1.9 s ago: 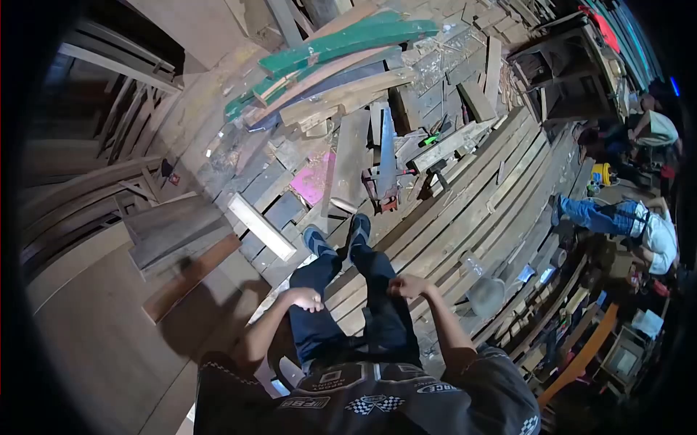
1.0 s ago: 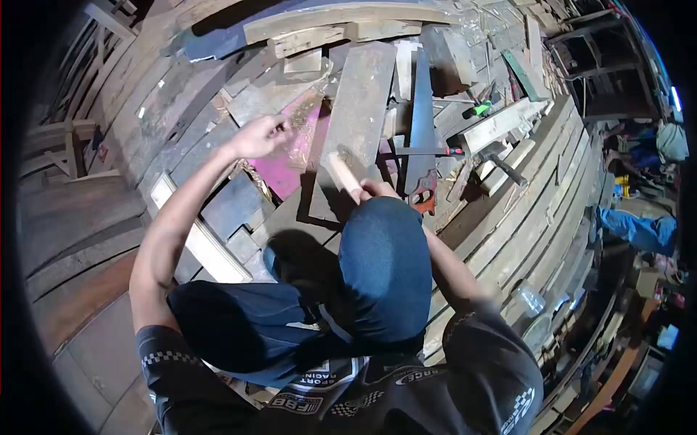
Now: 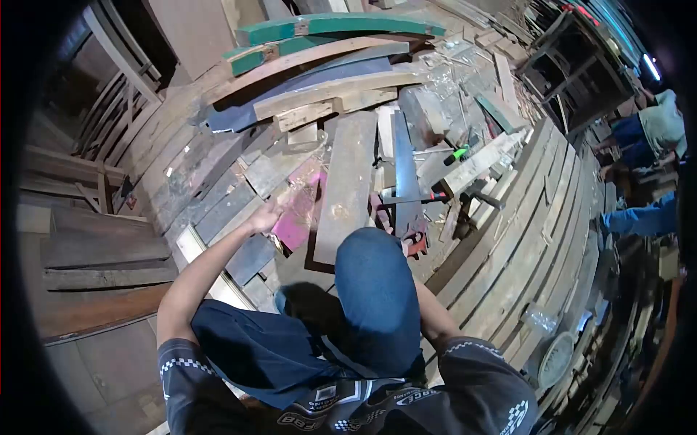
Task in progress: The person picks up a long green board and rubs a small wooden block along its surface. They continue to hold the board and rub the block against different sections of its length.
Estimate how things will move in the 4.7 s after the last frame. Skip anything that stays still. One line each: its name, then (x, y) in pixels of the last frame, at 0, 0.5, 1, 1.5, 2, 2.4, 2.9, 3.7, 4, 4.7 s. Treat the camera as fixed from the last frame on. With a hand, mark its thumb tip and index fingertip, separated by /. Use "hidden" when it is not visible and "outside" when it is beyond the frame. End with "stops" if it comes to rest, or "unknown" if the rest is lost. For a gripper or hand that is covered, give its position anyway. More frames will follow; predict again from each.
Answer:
small pale wooden stick: (283, 202) (278, 210) (279, 211) (281, 216) (276, 211) (241, 196) (209, 270) (210, 277) stops
wooden sanding block with reddish face: hidden hidden hidden hidden hidden (380, 208) (366, 206) (352, 200) (347, 195) (346, 205)
left hand: (286, 207)/(280, 205) (284, 218)/(279, 210) (283, 221)/(279, 215) (286, 223)/(280, 215) (278, 211)/(281, 215) (244, 192)/(245, 200) (210, 271)/(198, 264) (200, 110)/(178, 93) (245, 45)/(222, 30) (272, 35)/(248, 26)
right hand: (381, 245)/(386, 244) (386, 246)/(390, 247) (393, 248)/(394, 250) (402, 254)/(399, 255) (407, 254)/(402, 258) (404, 242)/(396, 237) (391, 235)/(389, 235) (365, 223)/(370, 222) (359, 217)/(366, 209) (359, 229)/(364, 222)

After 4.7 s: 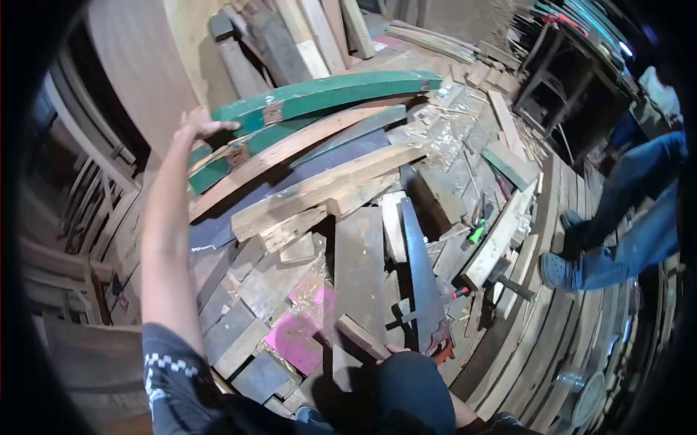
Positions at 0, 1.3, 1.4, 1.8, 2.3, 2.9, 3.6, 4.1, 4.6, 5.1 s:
long green curved board: (325, 94) (277, 223) (278, 233) (283, 269) (280, 266) (272, 313) (257, 361) (265, 346) (290, 325) (288, 318)
wooden sanding block with reddish face: (363, 337) (490, 362) (516, 361) (529, 360) hidden hidden hidden hidden hidden hidden
left hand: (235, 130)/(206, 115) (194, 407)/(133, 377) (201, 408)/(148, 388) (236, 433)/(179, 416) (230, 421)/(182, 404) outside outside outside outside/(213, 431) (241, 432)/(213, 427)
right hand: (382, 363)/(385, 352) (492, 369)/(503, 363) (507, 374)/(518, 371) (511, 381)/(527, 376) (429, 366)/(446, 355) (427, 343)/(433, 336) (345, 329)/(339, 318) (400, 372)/(397, 375) outside unknown

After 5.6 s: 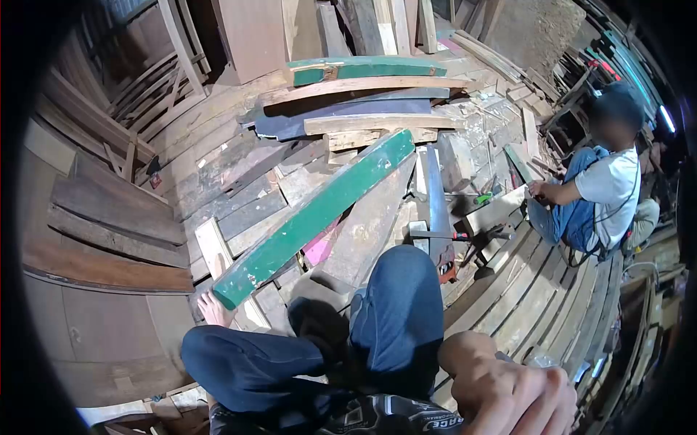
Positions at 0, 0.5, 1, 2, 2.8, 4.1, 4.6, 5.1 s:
left hand: (229, 302)/(206, 287) (229, 300)/(206, 285) (218, 290)/(196, 274) (222, 289)/(213, 274) (221, 289)/(215, 273) (235, 295)/(217, 272) stops
right hand: outside (557, 402)/(512, 405) (484, 399)/(466, 398) (536, 197)/(535, 201) (521, 193)/(529, 191) (498, 228)/(506, 227) (520, 188)/(534, 186) (503, 200)/(513, 201)

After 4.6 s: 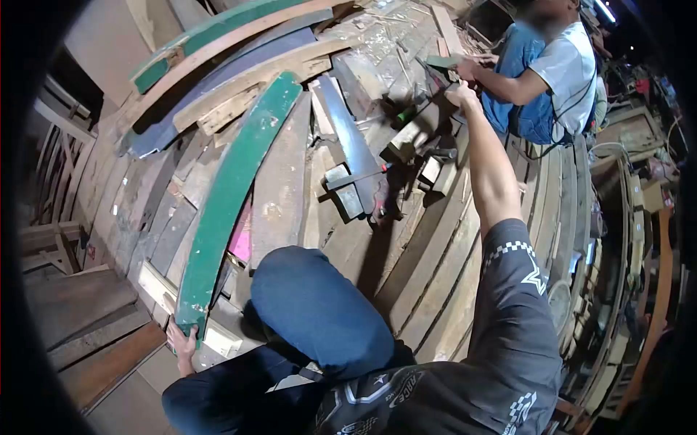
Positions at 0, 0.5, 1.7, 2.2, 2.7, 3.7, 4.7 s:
long green curved board: (224, 196) (225, 195) (230, 197) (230, 197) (233, 190) (213, 227) (213, 228)
right hand: (446, 93)/(464, 85) (429, 112)/(442, 109) (464, 96)/(470, 82) (444, 101)/(457, 86) (423, 89)/(441, 77) (361, 252)/(360, 255) (257, 250)/(245, 222)

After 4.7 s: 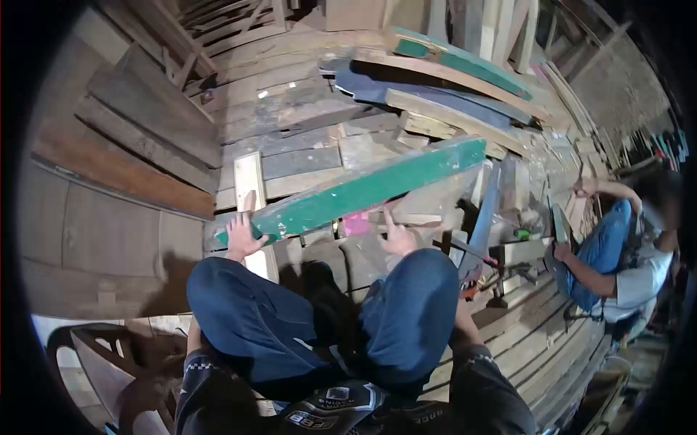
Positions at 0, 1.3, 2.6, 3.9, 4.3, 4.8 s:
long green curved board: (357, 191) (377, 182) (380, 197) (357, 204) (356, 205) (345, 208)
wooden sanding block with reddish face: hidden (457, 253) (413, 222) (401, 190) (400, 182) (448, 175)
left hand: (266, 238)/(248, 213) (264, 237)/(250, 210) (271, 251)/(257, 228) stops
right hand: (380, 237)/(388, 211) (454, 290)/(460, 274) (414, 251)/(424, 248) (412, 218)/(413, 191) (419, 207)/(415, 181) (449, 200)/(455, 178)

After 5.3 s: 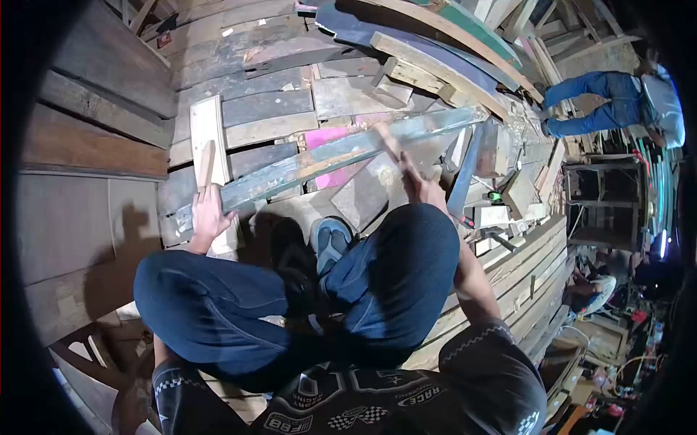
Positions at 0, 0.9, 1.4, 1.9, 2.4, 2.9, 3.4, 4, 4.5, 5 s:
long green curved board: (332, 159) (329, 159) (338, 155) (345, 154) (348, 151) (350, 153) (367, 144) (378, 139) (372, 141) (315, 155)
wooden sanding block with reddish face: (392, 147) (404, 148) (412, 173) (420, 179) (451, 71) (425, 87) (475, 95) (516, 113) (510, 111) (494, 100)
left hand: (234, 211)/(218, 189) (232, 211)/(218, 190) (241, 200)/(225, 170) (353, 146)/(342, 130) (357, 144)/(352, 130) (361, 151)/(365, 136) (359, 150)/(356, 137) (360, 152)/(355, 138) (363, 152)/(359, 127) (363, 139)/(360, 123)
right hand: (413, 177)/(416, 151) (413, 183)/(418, 154) (412, 200)/(422, 177) (417, 209)/(429, 190) (471, 101)/(472, 74) (442, 111)/(444, 92) (478, 113)/(488, 103) (510, 125)/(511, 130) (504, 125)/(505, 134) (489, 115)/(489, 116)

